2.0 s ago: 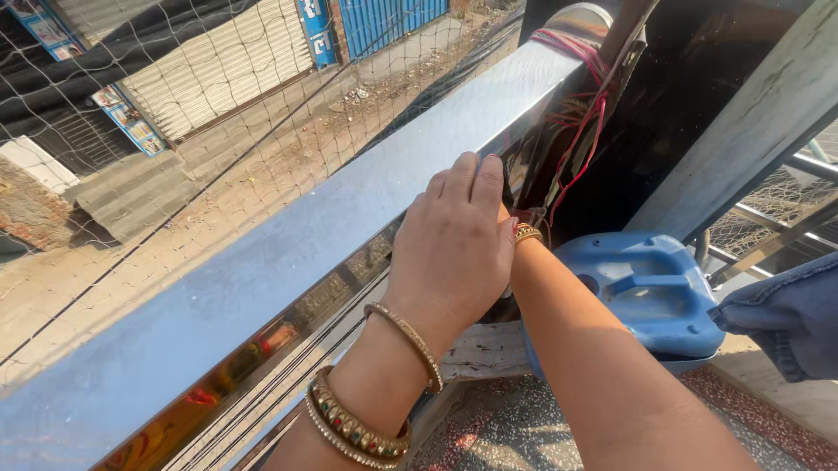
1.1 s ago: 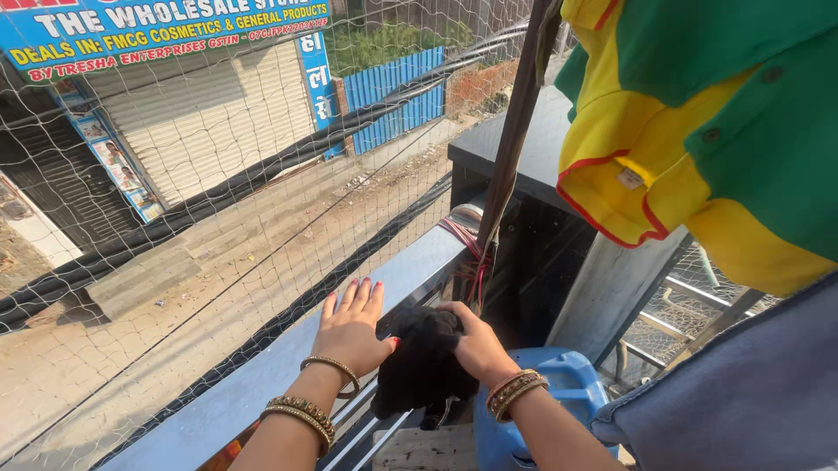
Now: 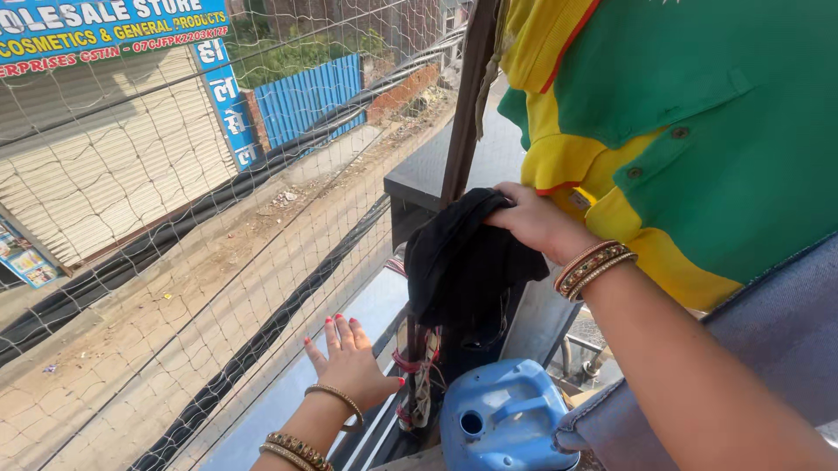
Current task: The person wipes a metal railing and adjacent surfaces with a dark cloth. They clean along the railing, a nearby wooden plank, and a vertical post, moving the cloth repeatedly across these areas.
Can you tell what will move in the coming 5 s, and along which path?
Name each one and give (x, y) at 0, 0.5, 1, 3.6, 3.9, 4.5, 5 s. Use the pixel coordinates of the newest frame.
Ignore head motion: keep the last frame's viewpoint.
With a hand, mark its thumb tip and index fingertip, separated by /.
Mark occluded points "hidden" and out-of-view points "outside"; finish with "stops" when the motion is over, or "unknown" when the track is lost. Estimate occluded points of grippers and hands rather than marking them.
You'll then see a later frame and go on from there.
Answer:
black cloth: (465, 258) (500, 184) (488, 236) (743, 206) (691, 224) (617, 253) (612, 240)
green and yellow shirt: (681, 144) (681, 144) (681, 144) outside outside (805, 265) (805, 265)
left hand: (399, 386)/(347, 322) (452, 317)/(427, 271) (504, 222)/(472, 204) (805, 116)/outside (727, 140)/(772, 54) (647, 182)/(662, 113) (574, 211)/(536, 174)
right hand: (483, 213)/(478, 206) (530, 139)/(521, 141) (493, 210)/(477, 209) outside outside (671, 258)/(722, 157) (633, 216)/(650, 158)

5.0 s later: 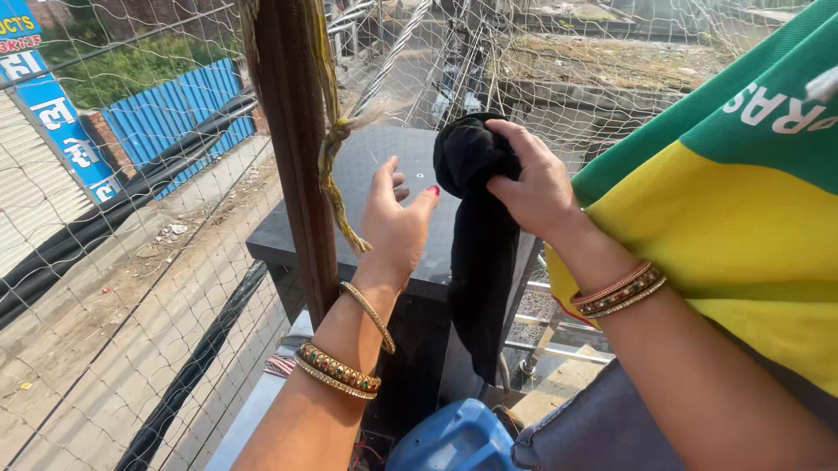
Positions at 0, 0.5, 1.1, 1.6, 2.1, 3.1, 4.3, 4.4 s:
black cloth: (479, 209) (448, 209) (405, 218) (384, 235) (290, 224) (480, 194) (412, 229) (396, 242)
left hand: (434, 189)/(393, 157) (378, 211)/(345, 195) (362, 246)/(331, 231) (333, 237)/(296, 249) (338, 242)/(290, 256) (340, 233)/(300, 246) (333, 235)/(302, 246) (331, 234)/(303, 245)
right hand: (493, 182)/(493, 123) (417, 226)/(427, 190) (400, 235)/(393, 208) (391, 253)/(368, 230) (309, 257)/(287, 235) (453, 155)/(460, 138) (410, 280)/(412, 238) (404, 294)/(393, 260)

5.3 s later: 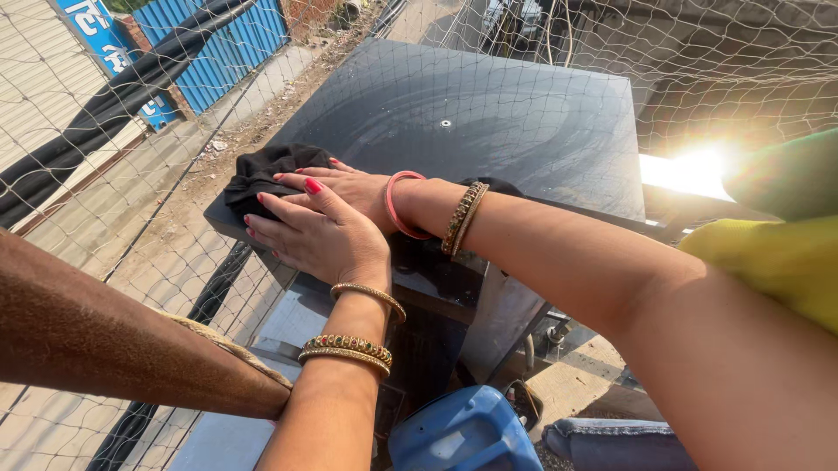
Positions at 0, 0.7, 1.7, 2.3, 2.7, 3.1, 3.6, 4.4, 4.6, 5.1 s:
black cloth: (268, 177) (517, 125) (645, 160) (709, 206) (778, 192) (778, 161) (689, 153) (670, 121) (667, 120) (756, 153)
left hand: (312, 180)/(256, 197) (324, 173)/(320, 188) (585, 219)/(544, 174) (669, 199)/(679, 154) (785, 249)/(806, 150) (751, 180)/(793, 131) (690, 171)/(693, 135) (668, 139)/(668, 116) (669, 142)/(670, 115) (762, 175)/(769, 141)
right hand: (322, 244)/(280, 198) (496, 108)/(507, 77) (627, 172)/(645, 133) (719, 174)/(723, 152) (801, 162)/(782, 149) (797, 203)/(779, 171) (829, 242)/outside (787, 221)/(802, 169) (777, 213)/(795, 169) (770, 182)/(781, 157)

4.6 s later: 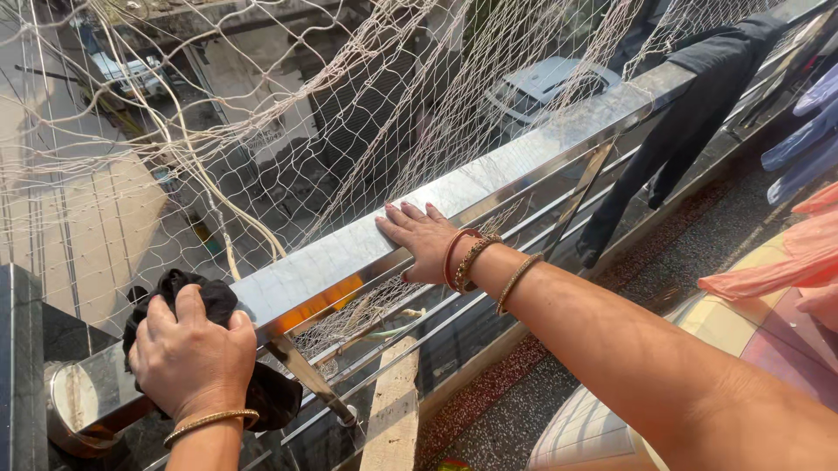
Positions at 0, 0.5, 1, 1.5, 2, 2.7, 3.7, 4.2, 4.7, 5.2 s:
black cloth: (196, 301) (335, 234) (373, 194) (412, 139) (452, 119) (501, 104) (505, 99) (505, 98) (503, 100) (540, 75)
dark grey trousers: (694, 105) (694, 105) (694, 105) (694, 105) (694, 105) (694, 105) (694, 105) (694, 105) (694, 105) (622, 53)
left hand: (231, 317)/(192, 294) (360, 252)/(333, 213) (394, 215)/(387, 181) (428, 171)/(431, 133) (465, 147)/(470, 109) (507, 126)/(512, 95) (513, 119)/(514, 93) (512, 119)/(514, 93) (512, 119)/(512, 92) (547, 92)/(551, 64)
right hand: (406, 277)/(380, 219) (373, 252)/(360, 216) (413, 203)/(413, 180) (465, 168)/(473, 151) (512, 137)/(518, 126) (575, 100)/(581, 88) (588, 65)/(588, 62) (572, 73)/(572, 69) (561, 65)/(561, 63) (558, 64)/(571, 46)

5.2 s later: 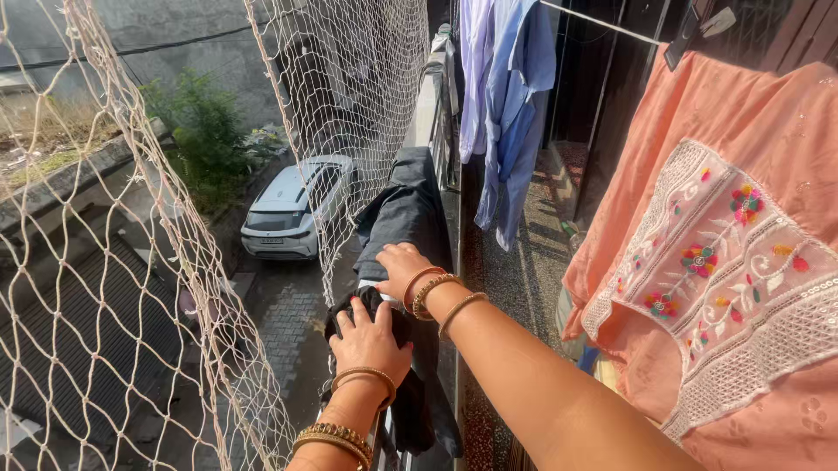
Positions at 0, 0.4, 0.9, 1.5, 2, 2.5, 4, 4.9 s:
black cloth: (380, 327) (375, 310) (393, 385) (370, 331) (371, 340) (382, 335) outside hidden
dark grey trousers: (409, 222) (410, 220) (371, 285) (512, 237) (552, 292) (555, 316) outside outside
left hand: (408, 347)/(384, 305) (406, 338)/(385, 300) (392, 324)/(381, 297) (380, 346)/(371, 312) (372, 323)/(362, 298) (386, 313)/(364, 287) unknown
right hand: (378, 287)/(379, 257) (386, 268)/(388, 263) (375, 297)/(381, 257) (600, 67)/(605, 76) (613, 151)/(678, 141) (508, 179)/(535, 152) unknown

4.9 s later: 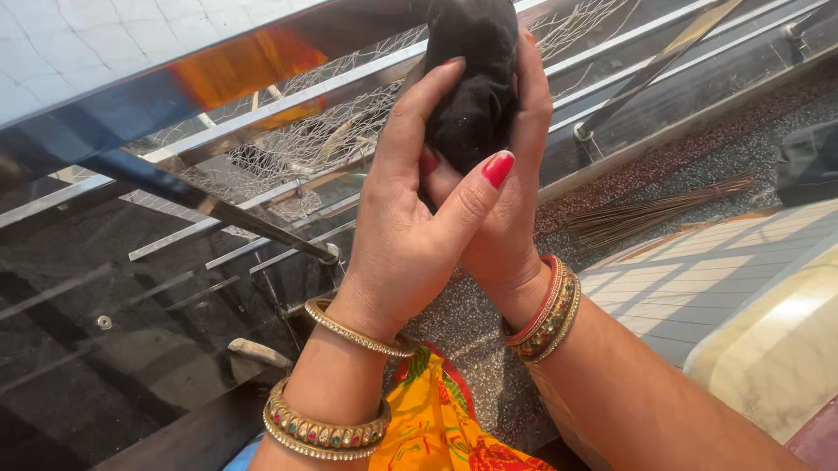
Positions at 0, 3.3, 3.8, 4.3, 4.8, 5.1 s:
black cloth: (469, 79) (241, 110) (209, 75) (199, 68) (193, 70) (184, 63)
left hand: (499, 174)/(451, 84) (170, 79)/(104, 21) (140, 40)/outside (70, 22)/outside outside outside
right hand: (420, 152)/(520, 59) (151, 34)/outside outside (154, 22)/outside (164, 24)/outside (164, 13)/outside

